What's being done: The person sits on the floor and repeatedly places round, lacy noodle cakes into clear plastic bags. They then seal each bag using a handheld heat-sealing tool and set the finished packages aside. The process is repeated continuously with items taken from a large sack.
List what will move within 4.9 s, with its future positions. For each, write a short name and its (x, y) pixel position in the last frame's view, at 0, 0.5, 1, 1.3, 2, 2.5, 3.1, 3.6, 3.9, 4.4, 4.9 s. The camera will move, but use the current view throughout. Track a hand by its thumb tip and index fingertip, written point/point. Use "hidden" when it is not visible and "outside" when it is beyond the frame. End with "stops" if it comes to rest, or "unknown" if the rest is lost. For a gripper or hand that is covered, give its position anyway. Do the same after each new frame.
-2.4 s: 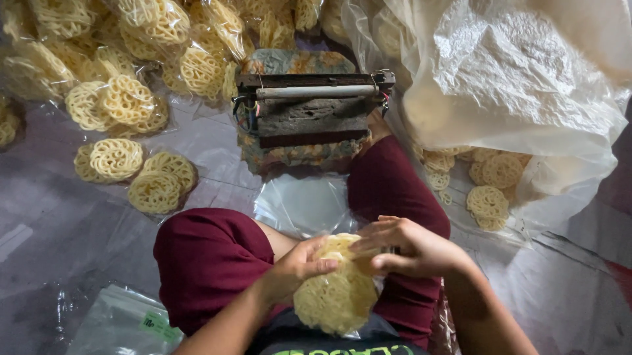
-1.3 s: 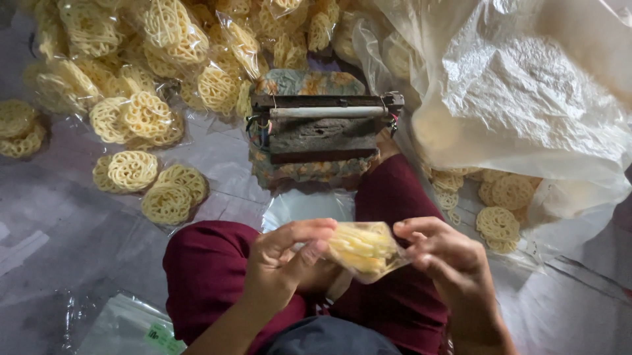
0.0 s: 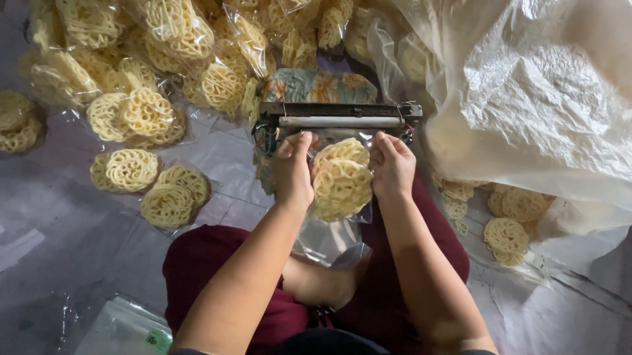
clear bag filled with noodle cakes: (342, 179) (343, 180) (361, 239) (352, 248) hidden hidden hidden hidden hidden hidden hidden
large white plastic sack: (533, 108) (533, 108) (533, 108) (533, 108) (533, 108) (533, 108) (533, 108) (578, 97) (551, 90) (565, 121) (565, 121)
small clear plastic bag: hidden hidden hidden hidden hidden hidden (339, 257) (349, 258) (340, 256) (329, 276) (339, 277)
left hand: (307, 135)/(312, 138) (306, 138)/(309, 139) (332, 219)/(338, 219) (298, 234)/(305, 201) (336, 257)/(336, 238) (324, 235)/(318, 219) (337, 278)/(342, 279) (345, 284)/(344, 284) (339, 280)/(343, 268) (334, 271)/(335, 272) (341, 265)/(344, 256)
right hand: (379, 133)/(377, 137) (381, 134)/(380, 136) (396, 211)/(384, 212) (386, 287)/(395, 226) (449, 223)/(460, 189) (428, 254)/(442, 240) (424, 259)/(423, 245) (479, 92)/(498, 65) (453, 104)/(462, 103) (421, 168)/(431, 156) (426, 327)/(439, 313)

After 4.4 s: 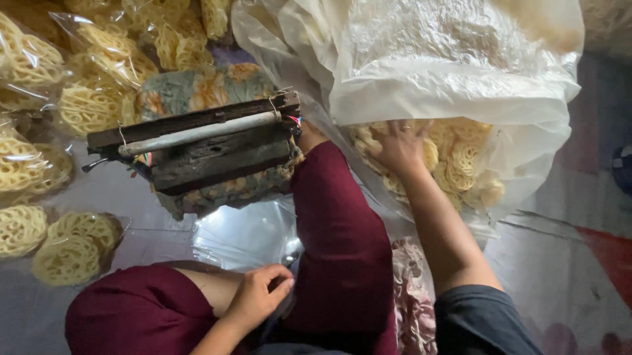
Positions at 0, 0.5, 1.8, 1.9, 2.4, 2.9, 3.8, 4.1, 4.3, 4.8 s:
small clear plastic bag: (286, 286) (293, 287) (302, 267) (297, 266) (315, 284) (313, 284) (304, 319) (310, 339) (303, 316) (305, 321)
round lacy noodle cake: hidden (426, 247) (462, 208) (486, 207) (350, 228) (352, 260) (311, 294) (309, 329) (299, 304) (301, 335)
round lacy noodle cake: hidden (458, 223) (451, 218) (468, 217) (326, 258) (296, 268) (303, 323) outside (304, 343) outside
left hand: (290, 281)/(292, 281) (292, 274)/(294, 264) (267, 266)/(275, 251) (265, 267)/(272, 250) (298, 270)/(304, 244) (299, 278)/(297, 246) (296, 323)/(298, 285) (303, 326)/(311, 288) (294, 296)/(301, 275) (285, 324)/(294, 272)
right hand: (362, 149)/(371, 133) (406, 299)/(417, 282) (461, 215)/(464, 214) (479, 213)/(481, 216) (355, 266)/(360, 253) (376, 266)/(361, 259) (318, 275)/(317, 258) (321, 305)/(302, 284) (317, 295)/(309, 284) (349, 277)/(341, 271)

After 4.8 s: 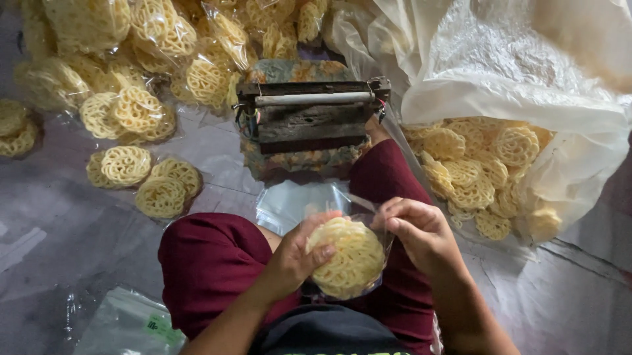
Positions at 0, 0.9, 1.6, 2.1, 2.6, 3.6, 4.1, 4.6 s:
small clear plastic bag: (346, 251) (334, 256) (322, 162) (324, 157) (320, 164) (301, 209) hidden hidden
round lacy noodle cake: (346, 253) (331, 256) (322, 157) (323, 151) (320, 161) (302, 200) hidden hidden
round lacy noodle cake: (344, 281) (329, 275) (322, 185) (327, 185) (318, 191) (304, 225) hidden hidden
left hand: (332, 247)/(340, 216) (290, 220)/(296, 218) (287, 127)/(292, 136) (284, 120)/(285, 121) (291, 129)/(293, 131) (297, 211)/(283, 187) (216, 192)/(223, 170) (311, 219)/(309, 204)
right hand: (389, 221)/(381, 217) (396, 221)/(393, 233) (361, 123)/(358, 121) (357, 116)/(355, 118) (361, 128)/(362, 125) (326, 230)/(345, 195) (374, 196)/(380, 170) (443, 214)/(446, 201)

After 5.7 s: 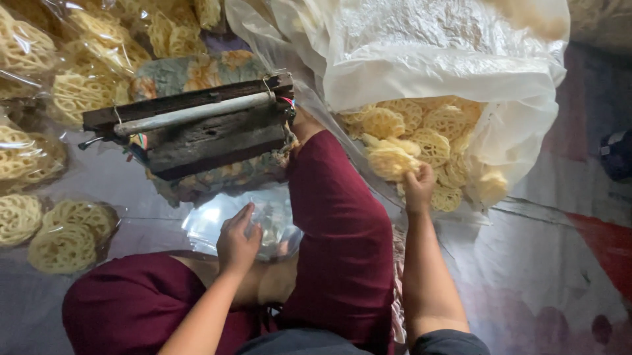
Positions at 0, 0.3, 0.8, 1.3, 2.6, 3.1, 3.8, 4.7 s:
small clear plastic bag: (262, 229) (276, 249) (255, 269) (227, 301) (251, 276) (263, 263) (288, 325) (287, 312)
round lacy noodle cake: (393, 161) (436, 167) (440, 162) (426, 166) (294, 236) (292, 241) (310, 266) (281, 324)
round lacy noodle cake: hidden (400, 165) (400, 165) (390, 165) (278, 261) (251, 244) (284, 328) (283, 338)
left hand: (258, 227)/(253, 207) (283, 259)/(270, 240) (246, 261)/(245, 234) (193, 269)/(206, 257) (224, 261)/(238, 242) (249, 270)/(251, 235) (265, 354)/(279, 307) (277, 348)/(281, 284)
right hand: (406, 171)/(414, 165) (447, 182)/(455, 182) (444, 181)/(449, 173) (403, 159)/(408, 144) (308, 273)/(302, 264) (314, 272)/(304, 266) (335, 279)/(325, 263) (328, 286)/(328, 292)

